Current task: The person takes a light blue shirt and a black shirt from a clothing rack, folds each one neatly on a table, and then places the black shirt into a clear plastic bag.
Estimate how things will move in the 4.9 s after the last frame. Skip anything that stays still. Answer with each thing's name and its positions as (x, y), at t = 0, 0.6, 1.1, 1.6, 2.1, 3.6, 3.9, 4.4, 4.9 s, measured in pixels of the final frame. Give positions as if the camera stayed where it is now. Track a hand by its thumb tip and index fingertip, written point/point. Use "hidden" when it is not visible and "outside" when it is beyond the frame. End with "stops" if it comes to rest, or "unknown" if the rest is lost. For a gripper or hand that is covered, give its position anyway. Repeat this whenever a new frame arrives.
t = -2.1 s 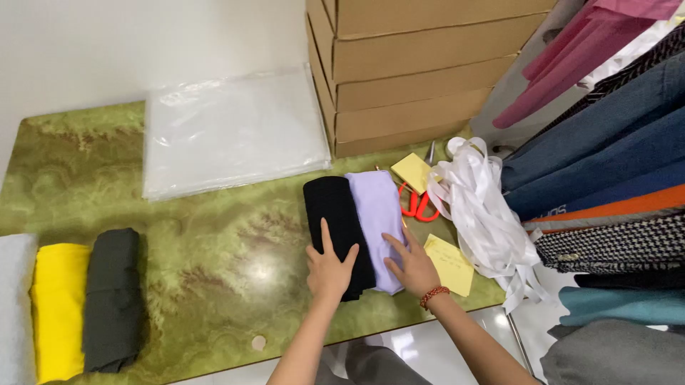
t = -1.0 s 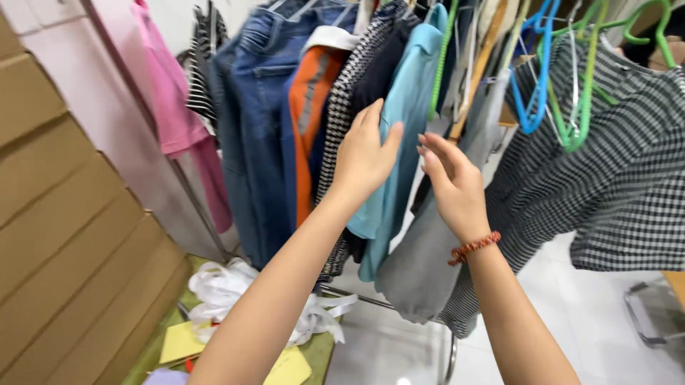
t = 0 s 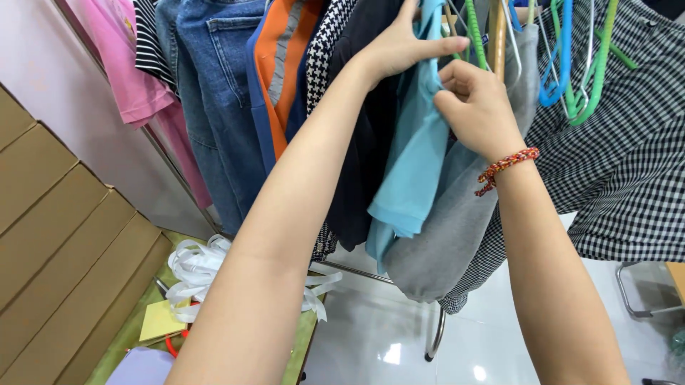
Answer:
light blue polo shirt: (412, 150) (419, 157) (422, 174) (413, 190) (406, 251) outside outside outside outside
silver wire hanger: hidden hidden (429, 23) outside (397, 9) hidden hidden hidden hidden
left hand: (463, 44)/(441, 5) (451, 78)/(437, 55) (421, 92)/(425, 78) (400, 19)/outside (412, 76)/(421, 43) outside outside outside outside
right hand: (445, 98)/(439, 92) (447, 85)/(440, 89) (427, 93)/(437, 79) (436, 123)/(436, 125) (430, 151)/(419, 144) outside outside outside outside

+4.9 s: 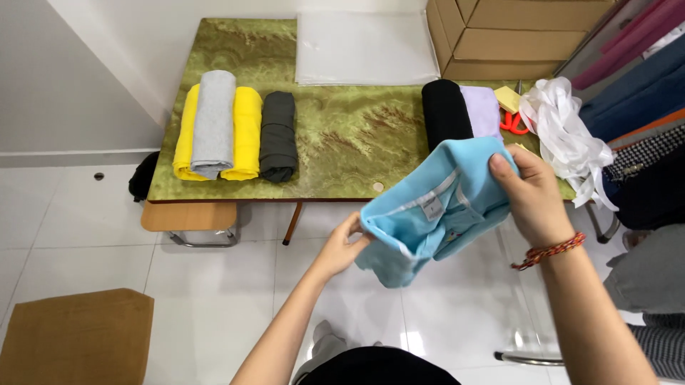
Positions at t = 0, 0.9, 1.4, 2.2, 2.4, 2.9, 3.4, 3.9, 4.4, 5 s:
light blue polo shirt: (433, 212) (356, 256) (348, 235) (354, 255) (354, 255) (365, 242) (387, 250) (404, 251) (406, 235) (397, 223)
left hand: (375, 232)/(378, 218) (297, 208)/(281, 205) (294, 209)/(274, 209) (343, 208)/(339, 207) (356, 210)/(355, 204) (364, 230)/(380, 214) (347, 210)/(356, 208) (374, 245)/(372, 235) (362, 247)/(356, 240) (297, 228)/(301, 225)
right hand: (493, 158)/(492, 173) (443, 264)/(423, 246) (440, 208)/(428, 199) (375, 215)/(371, 217) (362, 223)/(359, 225) (372, 229)/(378, 178) (393, 204)/(391, 196) (393, 218)/(390, 210) (411, 200)/(406, 186) (438, 183)/(441, 167)

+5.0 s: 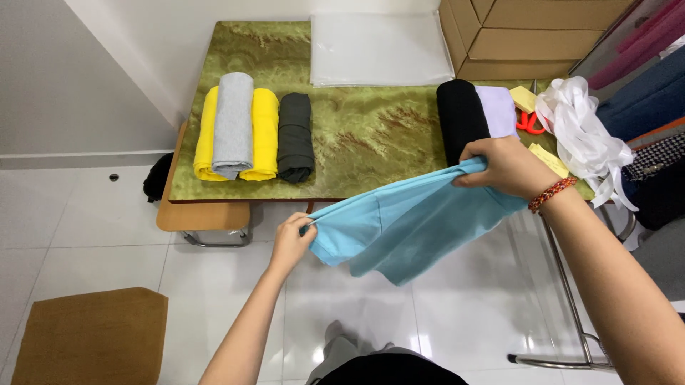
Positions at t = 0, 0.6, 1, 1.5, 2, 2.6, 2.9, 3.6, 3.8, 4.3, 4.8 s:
light blue polo shirt: (415, 222) (405, 193) (381, 183) (397, 106) (376, 93) (376, 87) (379, 90) (376, 106) (375, 107) (375, 108) (377, 115)
left hand: (314, 227)/(317, 224) (308, 189)/(306, 193) (310, 185)/(299, 182) (285, 85)/(310, 84) (302, 66)/(310, 63) (394, 68)/(389, 60) (371, 82)/(368, 70) (358, 64)/(344, 56) (353, 68)/(356, 66) (348, 73)/(347, 66) (346, 87)/(350, 85)
right hand: (458, 183)/(461, 166) (480, 170)/(478, 151) (490, 145)/(484, 129) (487, 24)/(473, 5) (410, 18)/(403, 19) (388, 45)/(390, 33) (388, 43)/(387, 33) (394, 62)/(395, 51) (405, 55)/(400, 55) (409, 55)/(398, 57) (398, 95)/(399, 92)

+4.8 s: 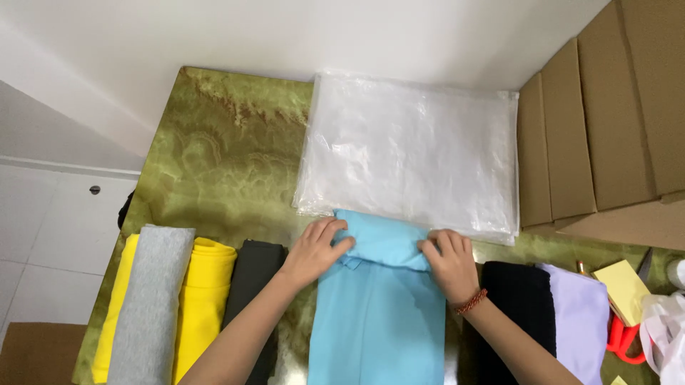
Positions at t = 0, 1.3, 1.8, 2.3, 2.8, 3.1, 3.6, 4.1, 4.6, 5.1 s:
light blue polo shirt: (379, 297) (378, 364) (375, 356) outside outside outside outside outside (214, 316) (213, 319)
left hand: (341, 241)/(346, 241) (326, 327)/(338, 313) (341, 291)/(342, 287) (341, 360)/(336, 352) outside outside outside outside/(261, 379) outside/(214, 369) outside
right hand: (422, 248)/(423, 248) (429, 334)/(419, 309) (425, 303)/(430, 277) (421, 377)/(425, 355) outside outside outside outside/(311, 374) (234, 367)/(256, 323) (241, 376)/(264, 337)

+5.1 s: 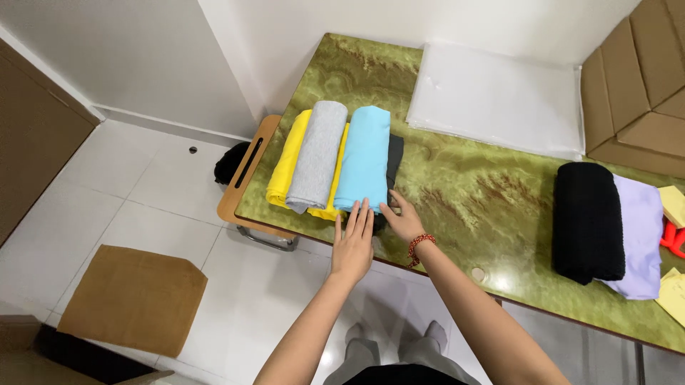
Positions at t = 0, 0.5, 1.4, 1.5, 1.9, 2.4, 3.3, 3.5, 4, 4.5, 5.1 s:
left hand: (367, 242)/(372, 210) (393, 271)/(404, 248) (518, 335)/(528, 308) (552, 345)/(566, 317) outside outside unknown
right hand: (379, 203)/(389, 192) (422, 244)/(430, 236) (544, 317)/(554, 295) (570, 328)/(580, 308) outside outside unknown

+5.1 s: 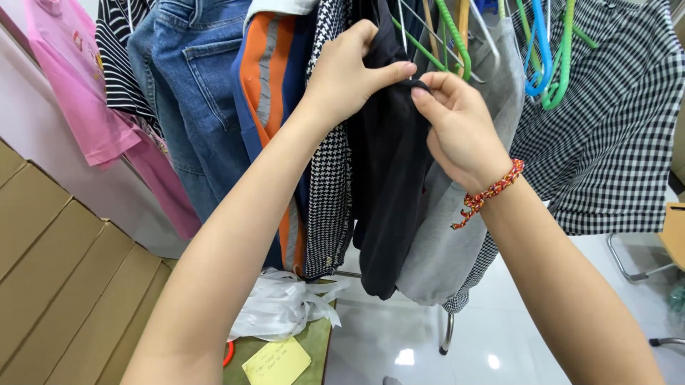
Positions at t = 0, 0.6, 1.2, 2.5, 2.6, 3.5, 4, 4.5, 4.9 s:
black long-sleeved shirt: (391, 171) (378, 169) (393, 180) (428, 209) (431, 217) (571, 349) outside outside outside
silver wire hanger: hidden (376, 19) outside outside outside hidden hidden hidden hidden
left hand: (415, 68)/(368, 59) (393, 79)/(370, 79) (380, 5)/(369, 1) outside outside (456, 355)/(432, 313) outside outside outside
right hand: (413, 92)/(416, 87) (404, 110)/(413, 110) (410, 152)/(413, 157) (456, 94)/(452, 102) (456, 95)/(453, 97) (583, 170)/(571, 178) (593, 313)/(602, 328) outside outside

